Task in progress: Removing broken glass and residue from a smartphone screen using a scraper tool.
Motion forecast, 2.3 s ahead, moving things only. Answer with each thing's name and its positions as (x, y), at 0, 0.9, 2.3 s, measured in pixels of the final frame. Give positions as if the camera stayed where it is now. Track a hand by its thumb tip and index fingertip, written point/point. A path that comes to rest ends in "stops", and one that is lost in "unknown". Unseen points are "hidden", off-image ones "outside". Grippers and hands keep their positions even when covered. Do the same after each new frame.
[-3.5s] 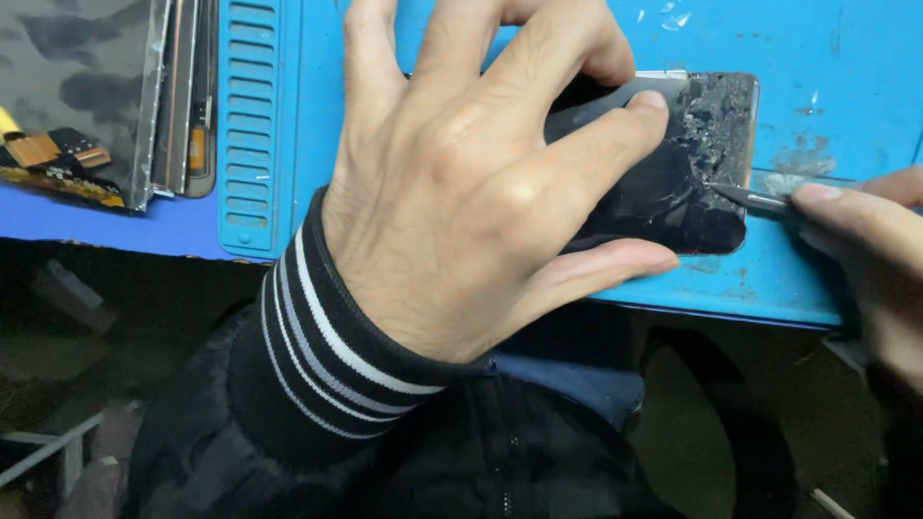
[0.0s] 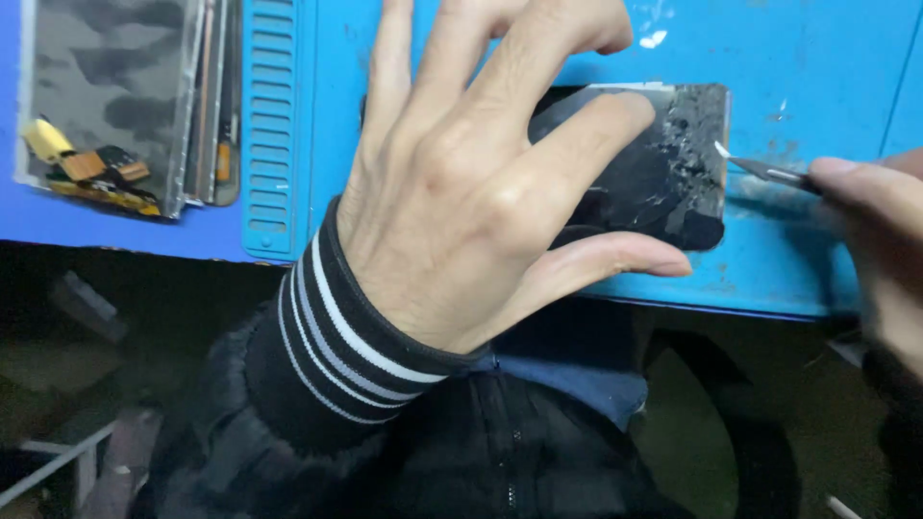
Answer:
metal scalpel-style scraper: (786, 176) (794, 138) (776, 196)
left hand: (691, 245)/(630, 114) outside/(626, 32) (649, 250)/(639, 89)
right hand: (836, 218)/(833, 173) (850, 192)/(836, 133) (835, 247)/(813, 193)

